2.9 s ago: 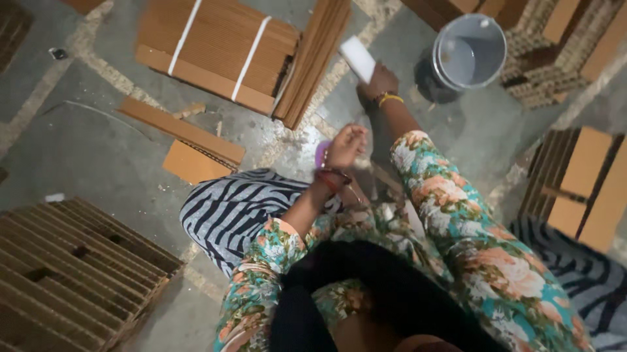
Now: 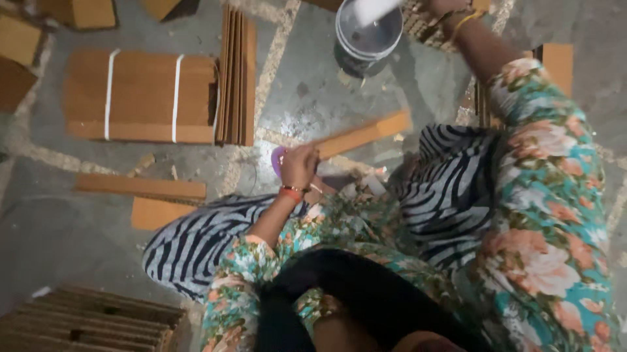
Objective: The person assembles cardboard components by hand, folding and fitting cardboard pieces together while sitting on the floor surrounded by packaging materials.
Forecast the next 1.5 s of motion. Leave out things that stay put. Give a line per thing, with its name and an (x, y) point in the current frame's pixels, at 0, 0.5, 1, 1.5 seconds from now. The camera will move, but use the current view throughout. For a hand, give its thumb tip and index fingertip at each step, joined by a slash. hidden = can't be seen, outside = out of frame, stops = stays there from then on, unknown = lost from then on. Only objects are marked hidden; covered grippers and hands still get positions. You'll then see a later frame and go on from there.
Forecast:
white foam block: (375, 9) (385, 15) (415, 7) (389, 45)
small bunch of long cardboard strips: (357, 137) (348, 118) (348, 118) (342, 118)
left hand: (318, 153)/(315, 149) (313, 154)/(309, 144) (305, 140)/(301, 139) (301, 146)/(300, 146)
right hand: (421, 6)/(421, 8) (382, 41)/(402, 16) (418, 17)/(425, 18) (400, 51)/(397, 37)

